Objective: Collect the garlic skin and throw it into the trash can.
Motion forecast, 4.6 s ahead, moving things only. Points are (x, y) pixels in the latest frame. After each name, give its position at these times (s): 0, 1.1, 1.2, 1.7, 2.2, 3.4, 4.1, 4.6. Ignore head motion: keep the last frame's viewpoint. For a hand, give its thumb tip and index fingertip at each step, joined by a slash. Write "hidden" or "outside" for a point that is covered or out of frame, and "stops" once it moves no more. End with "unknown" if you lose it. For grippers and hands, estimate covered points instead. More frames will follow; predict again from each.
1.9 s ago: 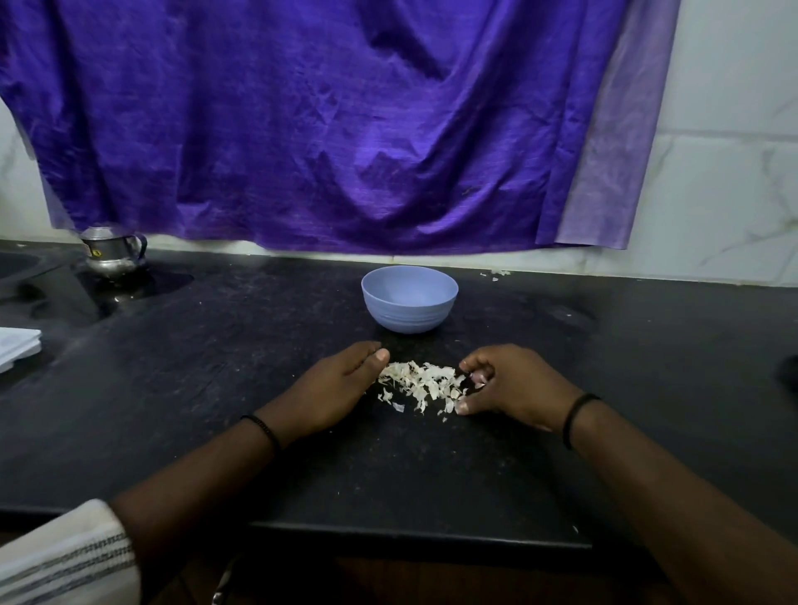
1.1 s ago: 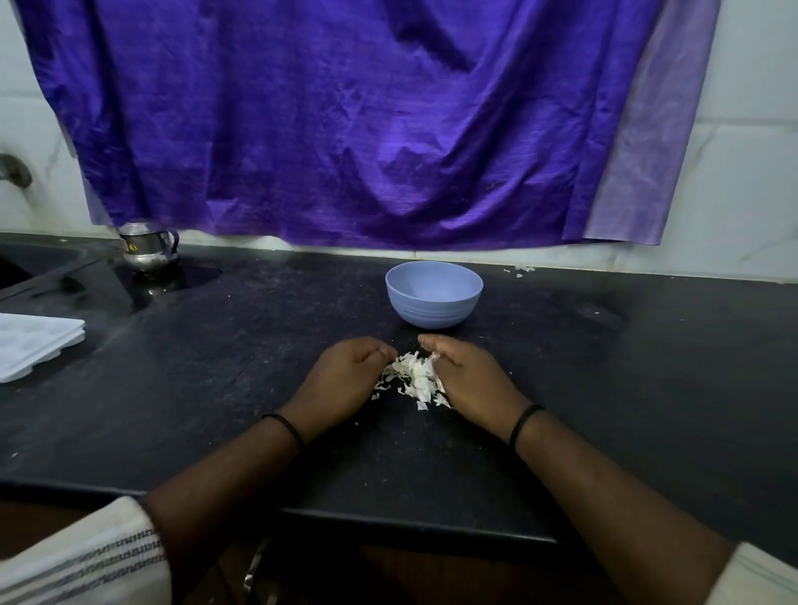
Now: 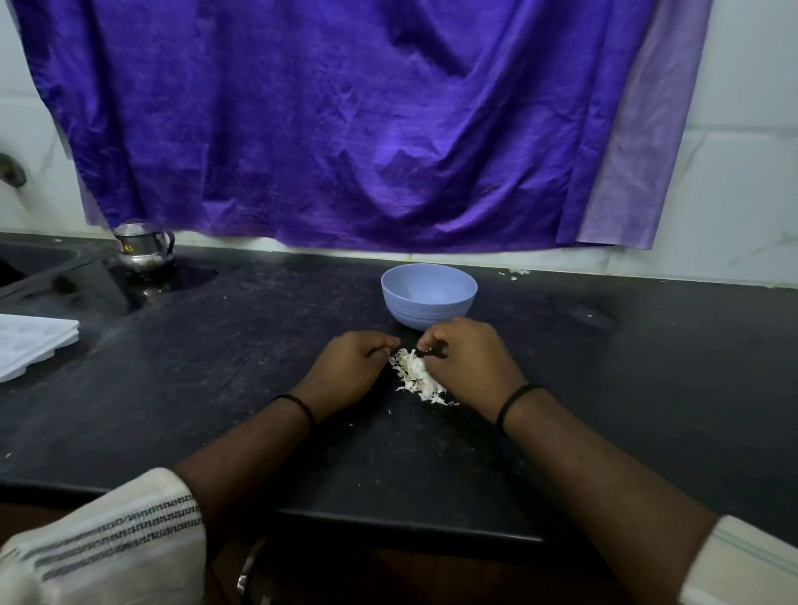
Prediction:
pile of white garlic skins: (419, 378) (412, 369) (414, 372) (465, 355) (431, 343) outside outside outside
left hand: (383, 347)/(395, 338) (376, 308)/(380, 328) (376, 313)/(379, 328) (381, 329)/(394, 333) (338, 323)/(389, 321) outside outside outside
right hand: (428, 359)/(419, 350) (387, 362)/(400, 364) (391, 364)/(405, 367) (449, 328)/(451, 340) (409, 315)/(394, 335) outside outside outside

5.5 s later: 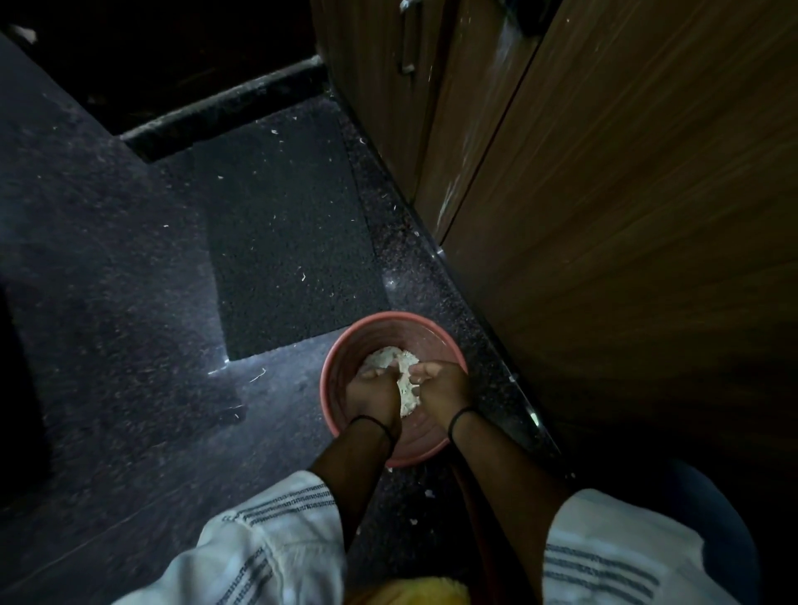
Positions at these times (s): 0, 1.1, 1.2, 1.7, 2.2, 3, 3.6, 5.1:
left hand: (398, 371)/(399, 372) (439, 353)/(440, 363) (471, 348)/(474, 361) unknown
right hand: (419, 387)/(406, 378) (452, 366)/(461, 378) (484, 345)/(493, 374) unknown

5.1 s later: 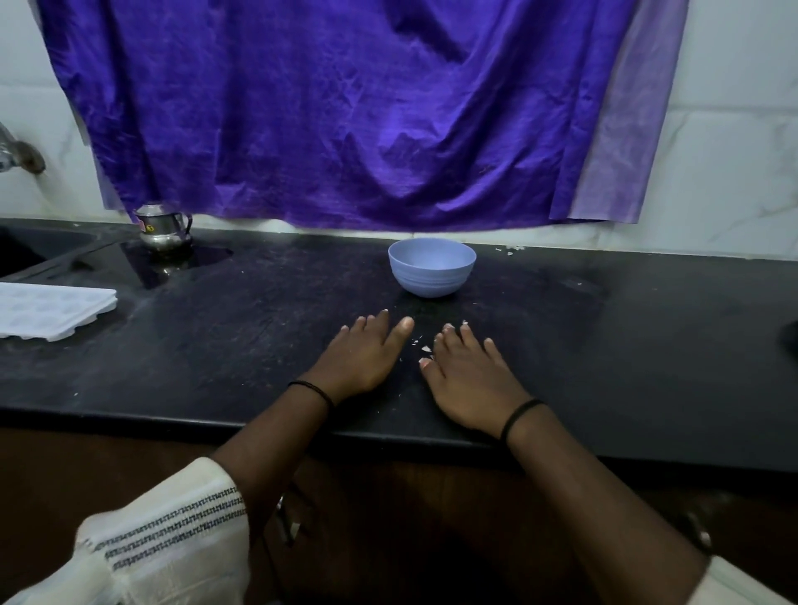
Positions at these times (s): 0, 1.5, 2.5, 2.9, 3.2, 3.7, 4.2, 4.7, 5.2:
small garlic skin scraps: (424, 347) (427, 338) (435, 341) (437, 343) (437, 355) (434, 352) (473, 335) (450, 333) (117, 446)
left hand: (406, 320)/(388, 308) (392, 333)/(393, 328) (405, 346)/(412, 342) (409, 344)/(412, 336) (402, 342)/(397, 346) (410, 336)/(411, 340) (443, 352)/(445, 343) (408, 336)/(411, 342) (61, 455)/(65, 456)
right hand: (423, 357)/(438, 331) (442, 328)/(430, 327) (441, 334)/(430, 335) (443, 335)/(426, 338) (450, 358)/(429, 356) (438, 347)/(421, 350) (472, 337)/(468, 328) (449, 336)/(445, 325) (117, 452)/(107, 437)

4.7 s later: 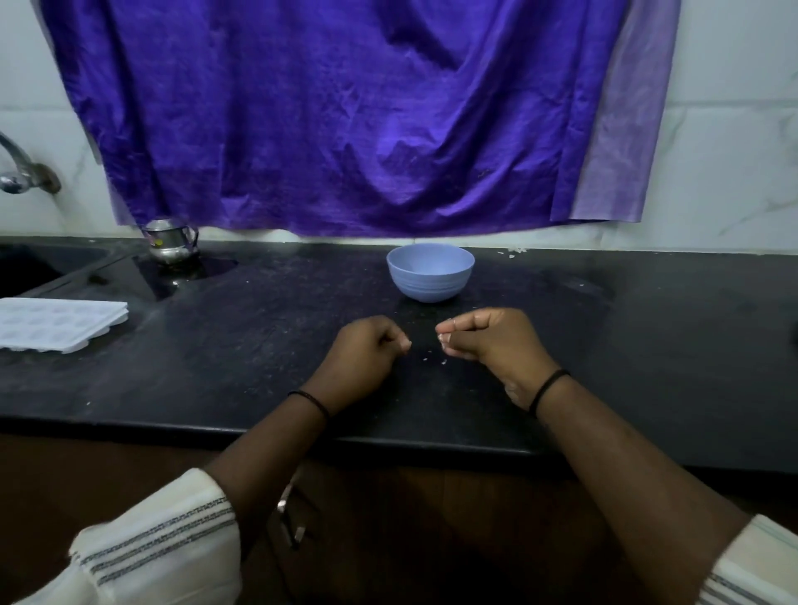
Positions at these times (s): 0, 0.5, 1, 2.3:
small garlic skin scraps: (444, 338) (115, 457) outside hidden
left hand: (403, 342)/(406, 348) (66, 464)/(69, 465) outside outside
right hand: (443, 341)/(439, 330) (119, 461)/(109, 446) outside outside

